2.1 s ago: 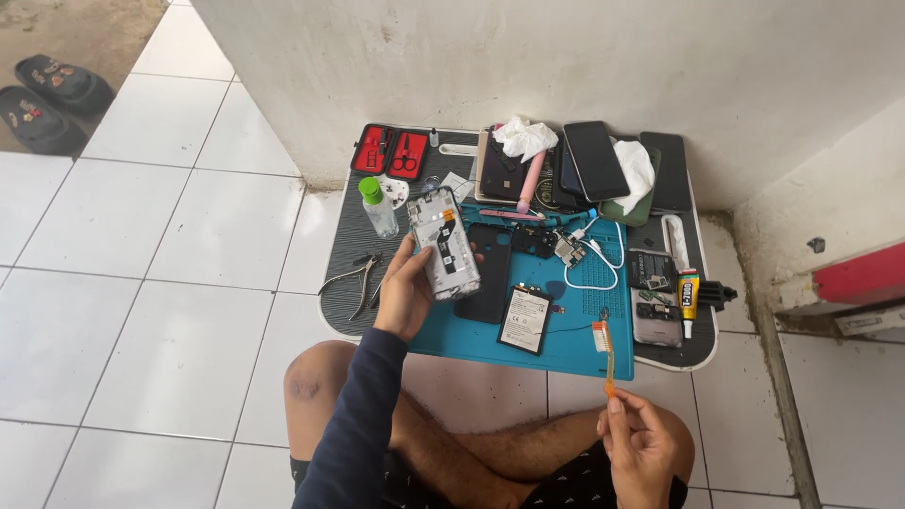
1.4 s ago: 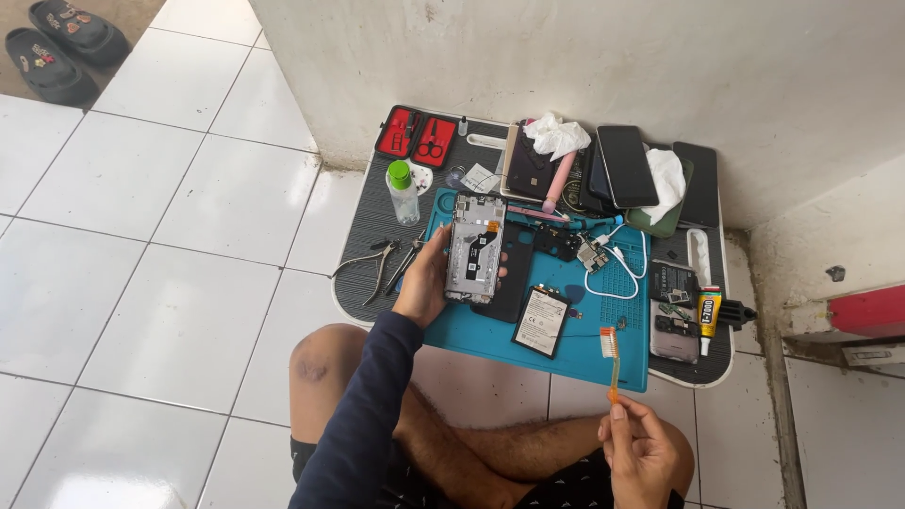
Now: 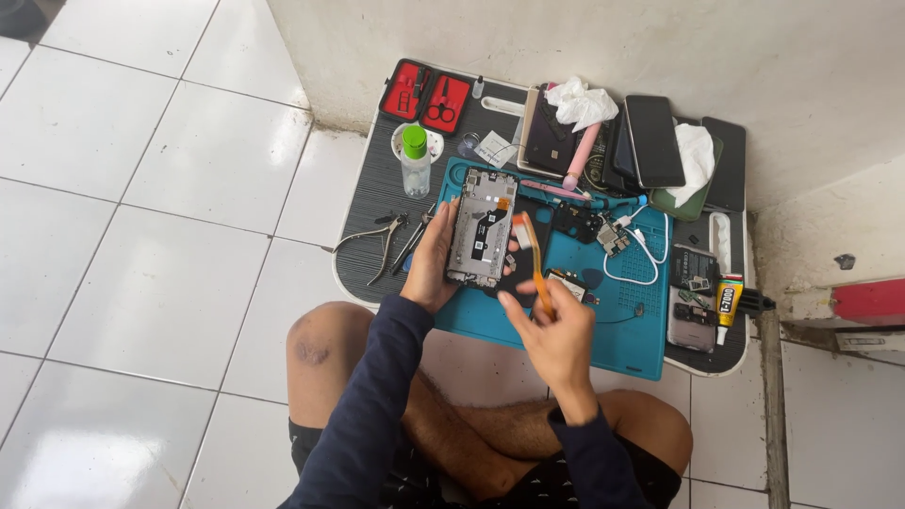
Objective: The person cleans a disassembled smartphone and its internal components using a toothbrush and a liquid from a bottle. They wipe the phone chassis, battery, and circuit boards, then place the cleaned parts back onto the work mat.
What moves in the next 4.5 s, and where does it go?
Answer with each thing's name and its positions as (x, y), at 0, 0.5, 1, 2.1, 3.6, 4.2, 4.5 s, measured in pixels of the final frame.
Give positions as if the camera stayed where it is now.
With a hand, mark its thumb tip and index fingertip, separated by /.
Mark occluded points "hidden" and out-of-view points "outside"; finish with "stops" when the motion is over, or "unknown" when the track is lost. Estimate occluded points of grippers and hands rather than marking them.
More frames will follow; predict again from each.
gray smartphone chassis: (482, 228) (482, 225) (484, 223) (472, 217) stops
orange toothbrush: (539, 269) (530, 237) (521, 254) (524, 318) (481, 337) (486, 329) (497, 326)
right hand: (503, 298)/(520, 292) (491, 272)/(507, 275) (488, 281)/(501, 277) (531, 342)/(528, 325) (486, 361)/(484, 341) (491, 355)/(491, 335) (500, 352)/(501, 331)

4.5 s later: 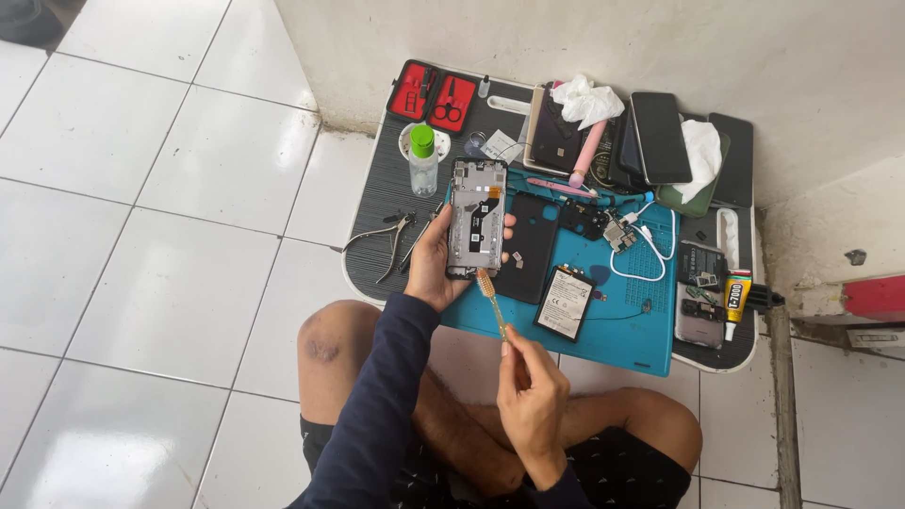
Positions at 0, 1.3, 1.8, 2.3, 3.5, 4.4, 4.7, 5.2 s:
orange toothbrush: (502, 324) (513, 251) (558, 247) (618, 281) (530, 287) (533, 280) (526, 285) (532, 278)
left hand: (450, 206)/(495, 195) (462, 207)/(504, 209) (461, 205)/(503, 207) (460, 199)/(493, 203) (463, 203)/(493, 206) (473, 205)/(509, 209) (465, 204)/(502, 208) (465, 207)/(501, 209)
right hand: (506, 349)/(506, 329) (523, 268)/(513, 259) (571, 265)/(559, 255) (625, 304)/(625, 297) (543, 298)/(535, 294) (541, 294)/(536, 291) (536, 303)/(534, 302) (541, 291)/(537, 288)

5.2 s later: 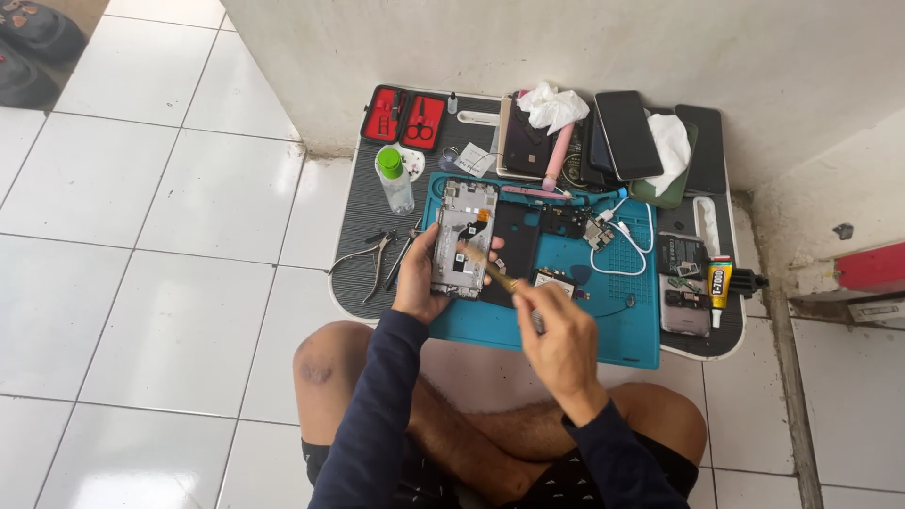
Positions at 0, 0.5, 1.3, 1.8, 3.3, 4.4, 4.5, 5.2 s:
gray smartphone chassis: (464, 239) (468, 240) (466, 239) (468, 238) (421, 228) (491, 230) (512, 237) (539, 253)
orange toothbrush: (509, 284) (521, 261) (541, 266) (523, 276) (546, 261) (544, 284) (543, 289) (570, 288)
left hand: (439, 221)/(475, 220) (440, 223)/(479, 223) (446, 222)/(474, 221) (445, 223)/(485, 222) (389, 209)/(439, 205) (469, 208)/(507, 209) (485, 215)/(525, 218) (519, 227)/(526, 232)
right hand: (519, 296)/(516, 293) (535, 279)/(531, 273) (534, 282)/(530, 276) (517, 292)/(516, 287) (535, 263)/(530, 253) (559, 292)/(552, 283) (561, 293)/(555, 284) (595, 298)/(589, 291)

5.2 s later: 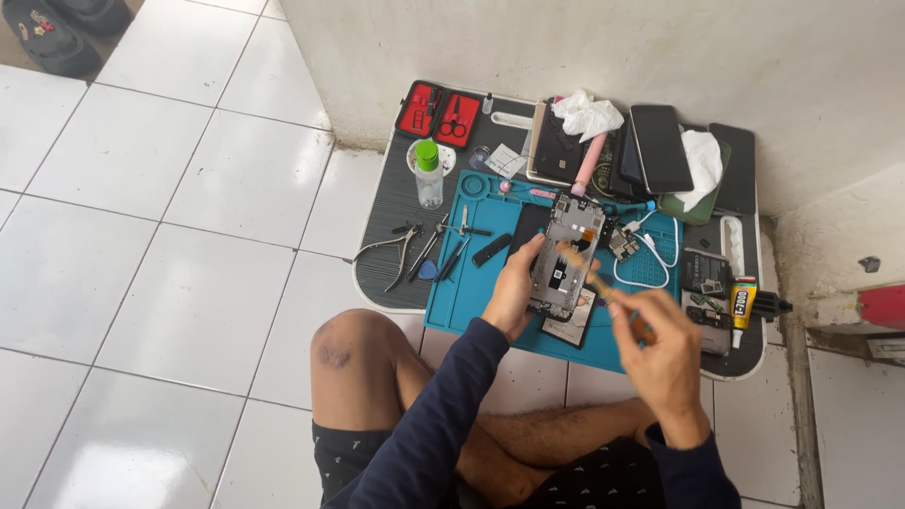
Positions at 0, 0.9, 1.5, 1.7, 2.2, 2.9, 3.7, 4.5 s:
gray smartphone chassis: (566, 257) (510, 259) (403, 250) (398, 249) (426, 241) (425, 236) (415, 233) (425, 229)
thin black-handled screwdriver: (452, 260) (452, 260) (452, 260) (452, 260) (452, 260) (452, 260) (447, 242) (470, 248)
left hand: (550, 229)/(553, 236) (483, 235)/(526, 243) (374, 230)/(419, 230) (369, 224)/(414, 226) (399, 218)/(442, 221) (397, 222)/(433, 224) (389, 220)/(406, 223) (394, 210)/(430, 215)
right hand: (618, 307)/(613, 299) (613, 293)/(613, 287) (522, 246)/(526, 237) (468, 231)/(471, 221) (499, 230)/(499, 231) (476, 231)/(474, 229) (456, 229)/(451, 227) (482, 225)/(475, 222)

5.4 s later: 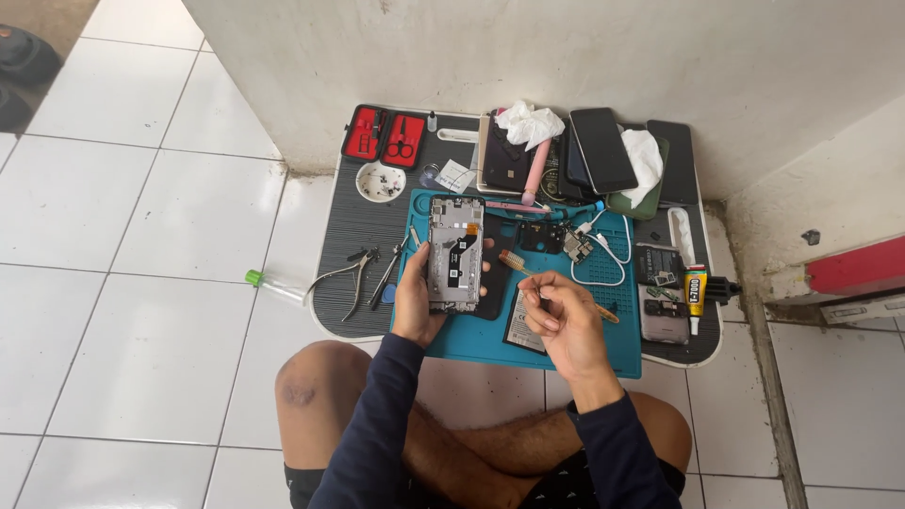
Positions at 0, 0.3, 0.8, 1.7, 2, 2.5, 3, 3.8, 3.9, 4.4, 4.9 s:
thin black-handled screwdriver: (539, 301) (538, 312) (510, 291) (496, 264) (495, 264) (491, 264) (491, 268) (496, 268) (495, 266) (501, 272) (504, 271)
left hand: (429, 239)/(470, 230) (430, 242)/(470, 230) (431, 240)/(471, 233) (433, 242)/(461, 236) (432, 245)/(454, 242) (433, 250)/(442, 246) stops
right hand: (542, 289)/(521, 285) (540, 313)/(528, 290) (501, 294)/(496, 286) (488, 260)/(485, 257) (487, 259)/(482, 256) (485, 261)/(482, 258) stops

